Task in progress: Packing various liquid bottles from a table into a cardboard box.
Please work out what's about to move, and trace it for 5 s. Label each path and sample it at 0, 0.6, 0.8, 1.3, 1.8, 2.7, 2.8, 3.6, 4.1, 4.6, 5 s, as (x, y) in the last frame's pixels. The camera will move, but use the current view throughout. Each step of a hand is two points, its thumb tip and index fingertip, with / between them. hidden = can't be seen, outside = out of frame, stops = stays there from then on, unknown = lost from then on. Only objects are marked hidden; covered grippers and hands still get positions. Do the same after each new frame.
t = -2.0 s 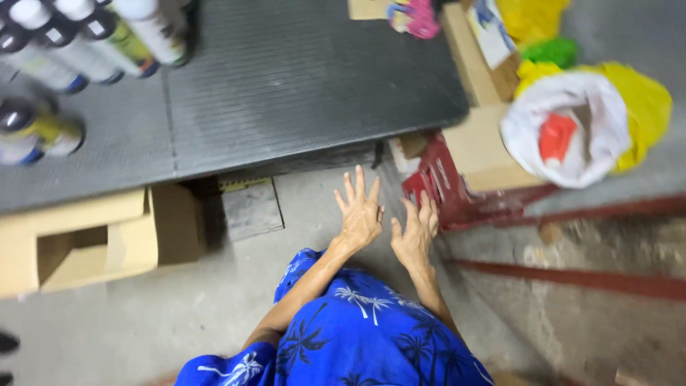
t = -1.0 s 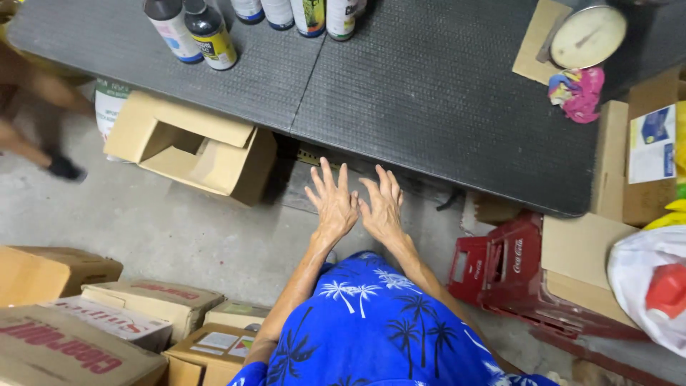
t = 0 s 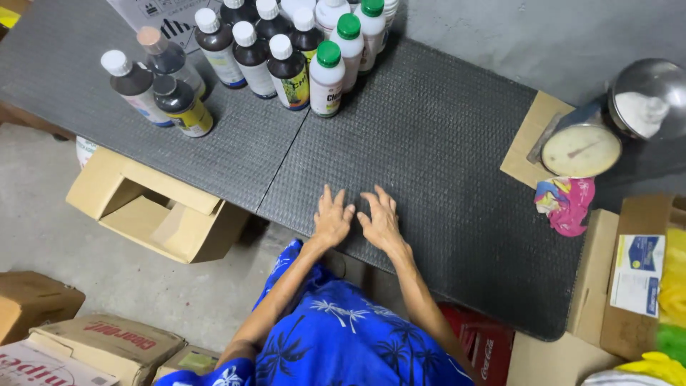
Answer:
white bottle with green cap: (326, 80) (326, 80) (330, 89) (379, 87) (397, 74) stops
white bottle with green cap: (347, 48) (347, 48) (347, 48) (347, 48) (347, 48) (370, 105) (385, 108) stops
dark brown bottle with white cap and yellow-green label: (288, 75) (288, 75) (288, 75) (288, 75) (288, 75) (288, 75) (288, 75) (286, 82) (313, 139) (335, 184) (352, 191)
left hand: (350, 207)/(340, 189) (306, 98)/(317, 106) (310, 94)/(326, 103) (360, 104)/(359, 106) (352, 100)/(338, 97) (368, 135)/(350, 107) (382, 141)/(363, 110) (284, 129)/(292, 132) (286, 135)/(302, 135) (321, 182)/(338, 176) (342, 187)/(359, 185)
right hand: (359, 216)/(364, 194) (325, 104)/(350, 72) (318, 75)/(341, 44) (372, 74)/(394, 50) (352, 52)/(373, 16) (363, 103)/(383, 77) (376, 105)/(399, 81) (267, 68)/(274, 32) (302, 108)/(315, 81) (337, 162)/(344, 134) (367, 171)/(381, 146)

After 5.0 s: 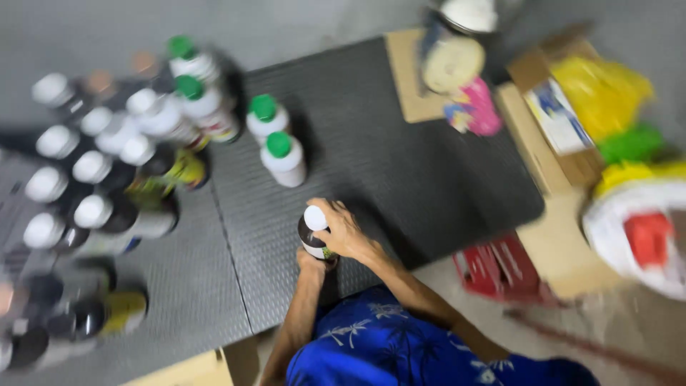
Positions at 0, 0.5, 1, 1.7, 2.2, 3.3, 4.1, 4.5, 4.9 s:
dark brown bottle with white cap and yellow-green label: (315, 233) (335, 229) (419, 259) outside outside hidden outside outside outside
left hand: (304, 239)/(316, 225) (327, 230)/(347, 229) (405, 258)/(421, 266) (515, 378)/outside outside unknown
right hand: (316, 231)/(310, 203) (339, 232)/(346, 202) (436, 282)/(461, 261) outside outside unknown

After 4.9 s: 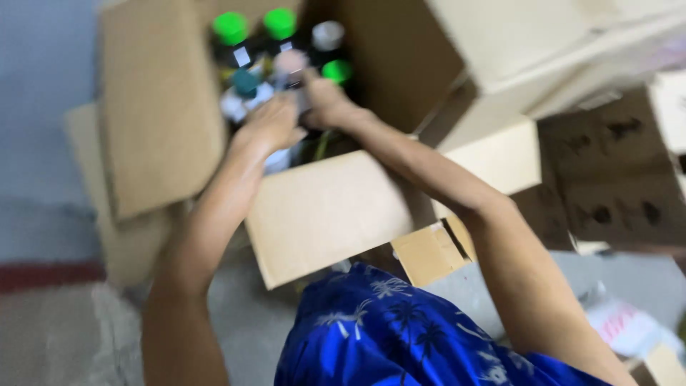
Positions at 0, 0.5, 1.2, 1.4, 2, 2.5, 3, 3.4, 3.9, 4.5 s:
dark brown bottle with white cap and yellow-green label: (319, 131) (301, 118) (291, 123) (301, 112) (311, 109) (309, 118) (309, 118) (309, 118) (309, 118) hidden
left hand: (300, 134)/(289, 101) (294, 134)/(280, 98) (271, 124)/(268, 110) (274, 120)/(277, 105) (310, 125)/(308, 103) (322, 193)/(314, 153) (314, 178)/(296, 149) (319, 247)/(289, 228) outside outside
right hand: (304, 117)/(302, 78) (293, 114)/(290, 69) (304, 120)/(297, 97) (308, 126)/(307, 103) (341, 141)/(343, 138) (355, 136)/(352, 129) (344, 152)/(339, 150) (339, 163)/(334, 157) outside outside

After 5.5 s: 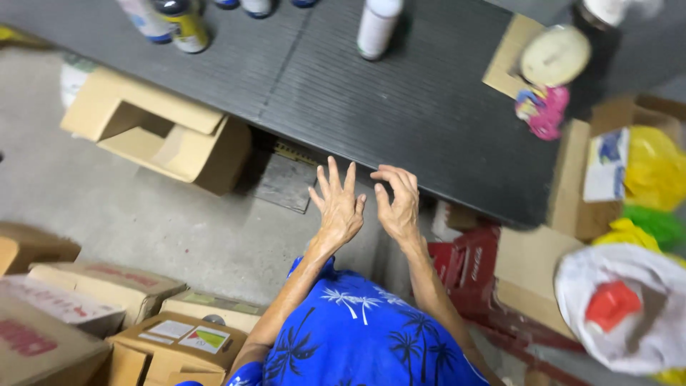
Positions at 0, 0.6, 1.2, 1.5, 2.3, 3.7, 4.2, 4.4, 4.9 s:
dark brown bottle with white cap and yellow-green label: hidden outside outside outside outside (298, 317) outside outside outside
left hand: (364, 198)/(352, 165) (341, 130)/(324, 100) (340, 82)/(322, 58) (324, 41)/(307, 20) (294, 58)/(288, 61) (289, 331)/(274, 310) outside outside outside
right hand: (378, 187)/(375, 176) (354, 106)/(349, 95) (336, 44)/(332, 26) (313, 5)/outside outside (319, 338)/(286, 357) outside outside unknown

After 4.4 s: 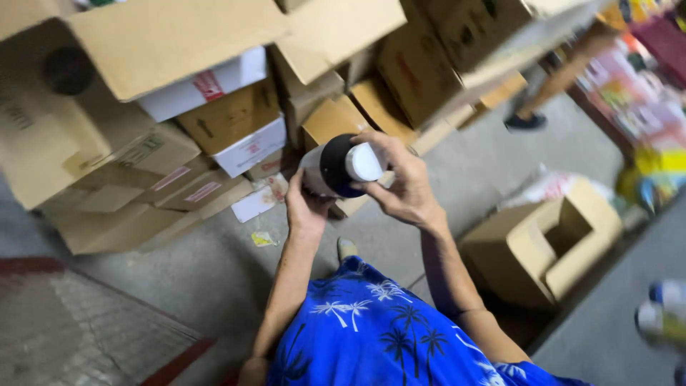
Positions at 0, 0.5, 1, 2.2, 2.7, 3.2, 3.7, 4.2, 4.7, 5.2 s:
dark brown bottle with white cap and yellow-green label: (338, 168) outside outside outside hidden hidden hidden hidden hidden hidden
left hand: (297, 170)/(312, 164) (227, 36)/outside outside (214, 12)/outside (379, 189)/(381, 188) (466, 374)/(506, 354) outside outside outside outside
right hand: (354, 185)/(360, 139) outside outside (235, 14)/outside (405, 199)/(418, 181) outside outside outside outside outside

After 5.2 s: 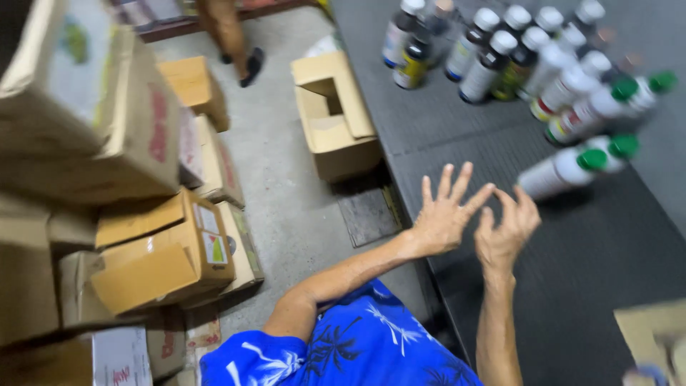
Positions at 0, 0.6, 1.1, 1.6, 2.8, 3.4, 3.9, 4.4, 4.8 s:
dark brown bottle with white cap and white label: (487, 68) (487, 68) (487, 68) (487, 68) (486, 71) (451, 145) (430, 193) (351, 279) (277, 369)
left hand: (457, 223)/(490, 186) (504, 225)/(518, 196) (490, 190)/(490, 164) (486, 196)/(484, 173) (439, 123)/(443, 132) (447, 150)/(455, 158) (441, 198)/(442, 212) (356, 287)/(347, 300) (292, 373)/(277, 384)
right hand: (485, 210)/(496, 191) (529, 213)/(547, 198) (509, 192)/(522, 174) (506, 213)/(515, 198) (483, 68)/(498, 48) (479, 106)/(494, 92) (437, 177)/(466, 174) (336, 263)/(353, 289) (246, 359)/outside

